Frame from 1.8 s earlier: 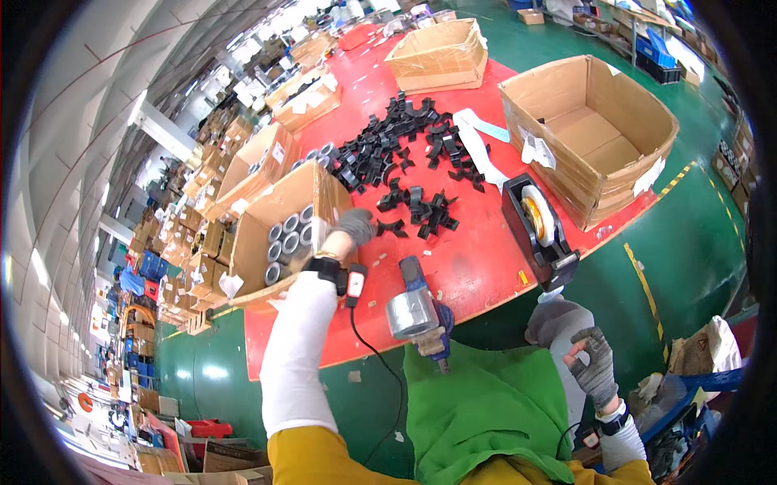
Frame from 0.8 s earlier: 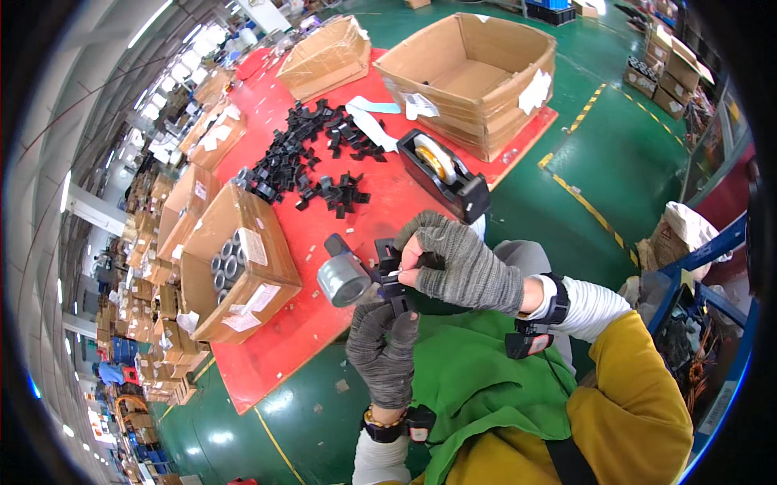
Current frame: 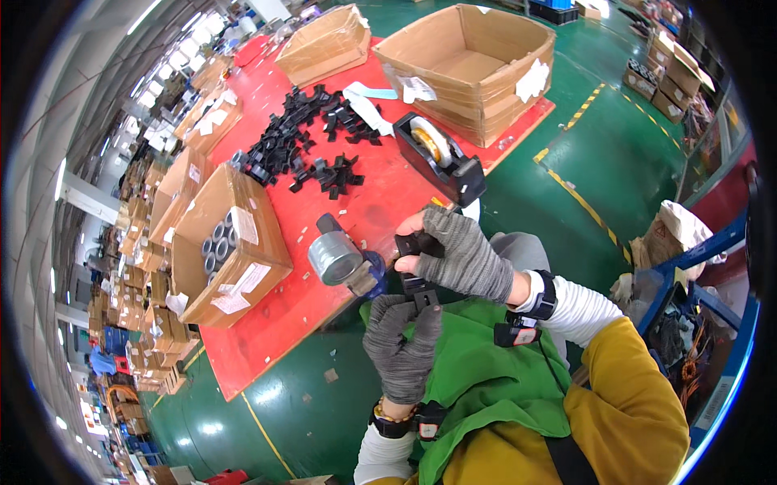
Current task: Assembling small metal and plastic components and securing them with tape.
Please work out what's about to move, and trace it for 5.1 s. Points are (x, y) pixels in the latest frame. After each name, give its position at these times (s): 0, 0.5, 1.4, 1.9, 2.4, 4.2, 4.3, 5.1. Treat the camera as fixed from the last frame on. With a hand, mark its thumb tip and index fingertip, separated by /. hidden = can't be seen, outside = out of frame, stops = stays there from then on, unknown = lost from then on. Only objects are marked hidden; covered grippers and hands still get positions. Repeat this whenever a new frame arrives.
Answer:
black plastic bracket: (414, 269) (311, 258) (321, 247) stops
strip of clear tape: hidden hidden hidden hidden (524, 220) (364, 301) (366, 305) (360, 278)
left hand: (432, 310)/(419, 305) (298, 289)/(308, 283) (283, 293)/(299, 288) (467, 217)/(501, 217) (436, 179)/(482, 177) (237, 239)/(309, 225) (237, 240)/(307, 225) (264, 248)/(326, 227)
right hand: (410, 268)/(409, 233) (330, 223)/(331, 214) (379, 207)/(377, 198) (463, 155)/(462, 139) (554, 249)/(558, 233) (459, 371)/(439, 348) (450, 370)/(431, 348) (435, 351)/(425, 334)

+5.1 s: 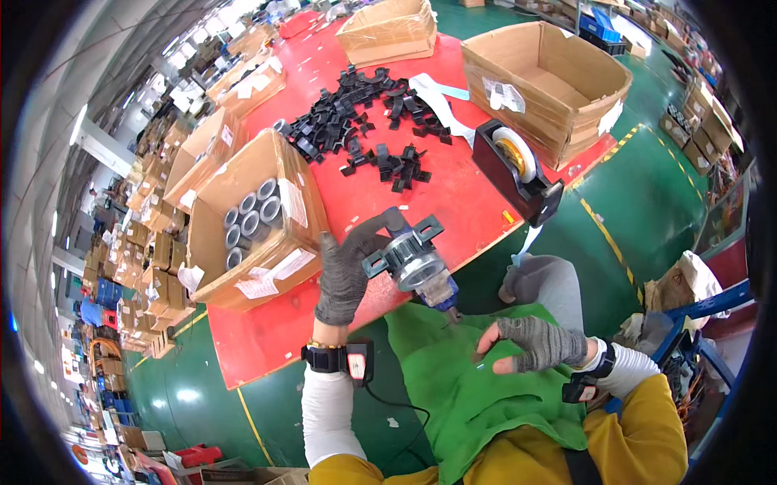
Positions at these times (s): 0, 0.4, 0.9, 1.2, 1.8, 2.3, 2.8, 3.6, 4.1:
strip of clear tape: (431, 285) (448, 308) (451, 312) (430, 292) (402, 256) (405, 253) (405, 232) (386, 223) (403, 243)
left hand: (323, 234)/(390, 221) (383, 311)/(393, 302) (465, 339)/(466, 337) (460, 331)/(462, 332) (367, 277)/(378, 278) (386, 230)/(394, 232) (382, 236)/(389, 215) (374, 219)/(376, 193) (362, 221)/(364, 197)
right hand: (497, 370)/(484, 350) (494, 359)/(484, 342) (499, 346)/(494, 334) (462, 303)/(450, 297) (461, 259)/(420, 258) (484, 280)/(442, 293) (434, 189)/(427, 208) (394, 238)/(398, 242) (397, 238)/(396, 236)

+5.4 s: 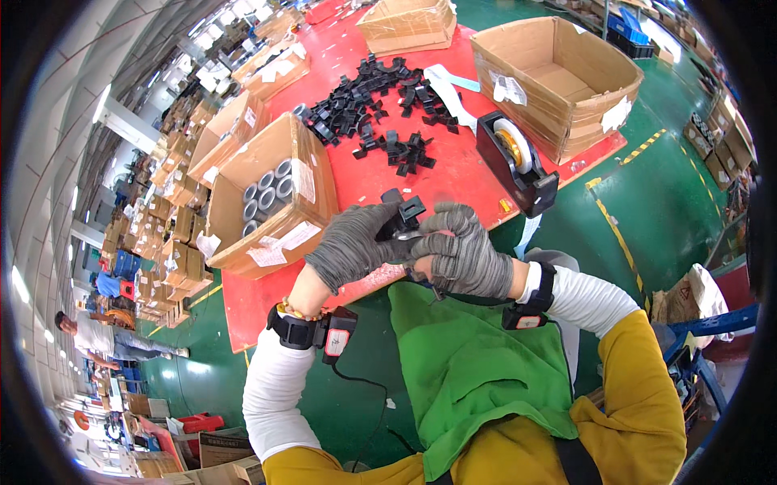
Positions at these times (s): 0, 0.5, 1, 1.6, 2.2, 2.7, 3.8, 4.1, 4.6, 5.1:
black plastic bracket: (402, 217) (410, 209) (383, 198) (431, 130) hidden hidden (529, 98) hidden hidden hidden
silver metal ring: (402, 246) (399, 233) (395, 218) (457, 163) (567, 47) hidden (529, 110) hidden hidden hidden
left hand: (407, 252)/(396, 212) (401, 236)/(391, 211) (387, 226)/(381, 186) (425, 175)/(405, 109) (260, 231)/(257, 229) (274, 223)/(275, 220) (257, 225)/(265, 234) (272, 232)/(272, 236) (283, 213)/(283, 216) (222, 173)/(242, 167)
right hand: (428, 272)/(425, 268) (439, 324)/(438, 309) (474, 287)/(471, 245) (451, 198)/(448, 129) (567, 47)/(573, 54) (567, 120)/(564, 115) (547, 77)/(547, 83) (549, 41)/(542, 38) (555, 82)/(551, 88) (557, 72)/(559, 79)

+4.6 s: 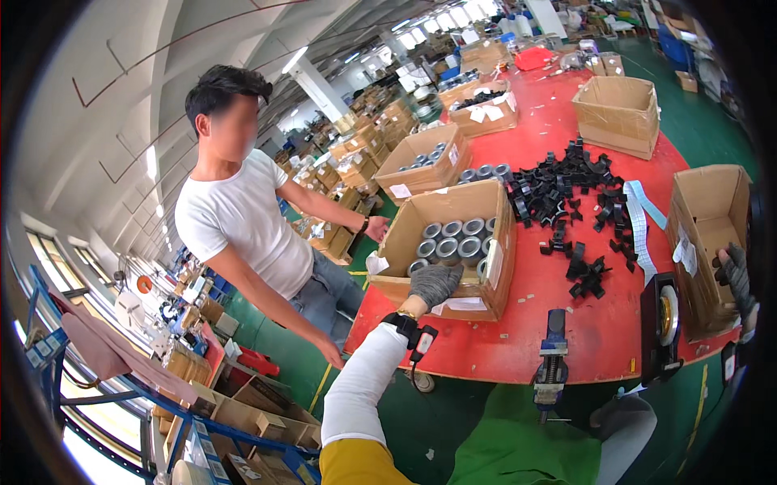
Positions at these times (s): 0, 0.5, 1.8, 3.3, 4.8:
silver metal ring: hidden hidden hidden (521, 367) (549, 360)
left hand: (458, 271)/(455, 272) (417, 207)/(437, 209) (472, 264)/(472, 264) (520, 387)/(516, 346) (556, 477)/(579, 465)
right hand: (722, 255)/(718, 259) (727, 242)/(727, 249) (737, 254)/(737, 262) (558, 423)/(580, 386) (634, 399)/(650, 382)

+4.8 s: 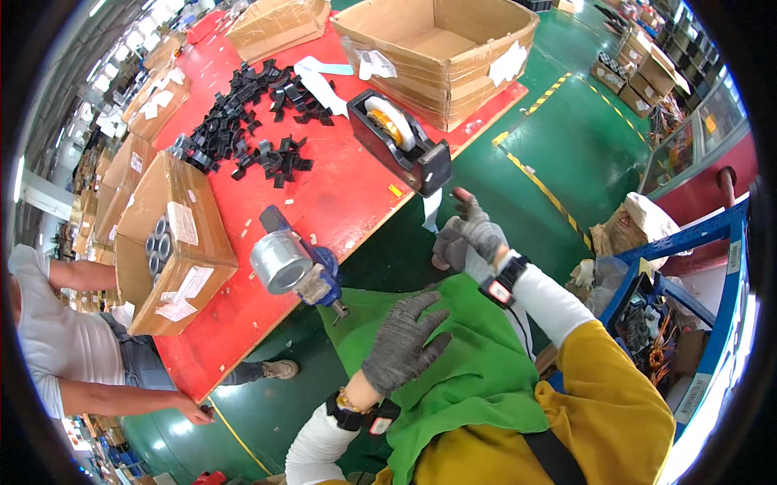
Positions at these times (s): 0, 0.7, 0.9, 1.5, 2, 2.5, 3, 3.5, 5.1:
black plastic bracket: hidden hidden hidden hidden hidden (271, 171) (220, 227) (272, 283) (261, 254)
white and blue label strip: (431, 210) (450, 232) (450, 230) (450, 228) (428, 213) stops
left hand: (444, 339)/(448, 311) (463, 271)/(461, 261) (464, 272)/(462, 258) (470, 264)/(465, 251) (272, 308)/(279, 299) (284, 180)/(287, 188) (241, 267)/(254, 259) (323, 313)/(312, 303) (233, 263)/(260, 256)
right hand: (450, 220)/(451, 196) (482, 273)/(483, 251) (474, 262)/(475, 247) (474, 263)/(479, 256) (454, 268)/(461, 260) (436, 256)/(442, 249) (308, 210)/(318, 200) (304, 261)/(309, 250) (290, 217)/(299, 214)

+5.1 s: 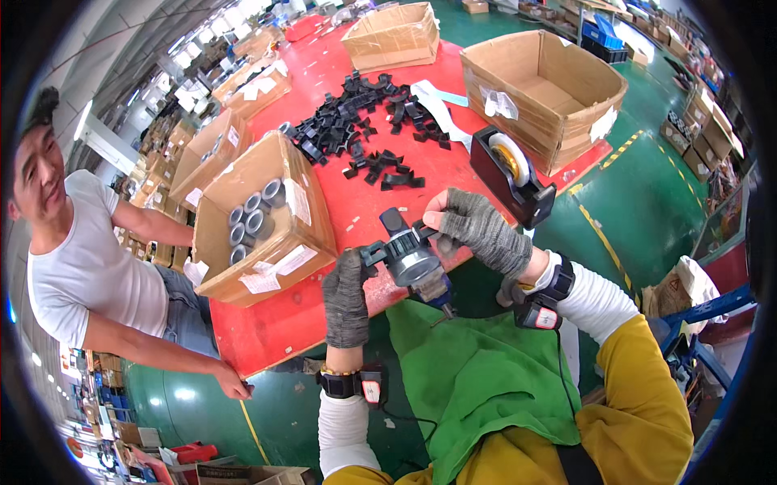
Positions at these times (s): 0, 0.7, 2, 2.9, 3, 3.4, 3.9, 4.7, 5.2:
strip of clear tape: hidden hidden (587, 272) (589, 291) (588, 307) (438, 313) (438, 303) (444, 305) (431, 295)
left hand: (348, 250)/(371, 251) (362, 282)/(351, 266) (530, 183)/(550, 201) (570, 233)/(572, 228) (566, 242)/(570, 234) (309, 225)/(383, 223) (328, 233)/(385, 221) (465, 342)/(466, 337) (455, 323)/(461, 325)
right hand: (428, 218)/(430, 218) (449, 204)/(446, 212) (622, 318)/(628, 310) (609, 330)/(616, 322) (599, 351)/(600, 339) (501, 387)/(488, 367) (489, 374)/(479, 357) (484, 360)/(482, 352) (446, 267)/(428, 273)

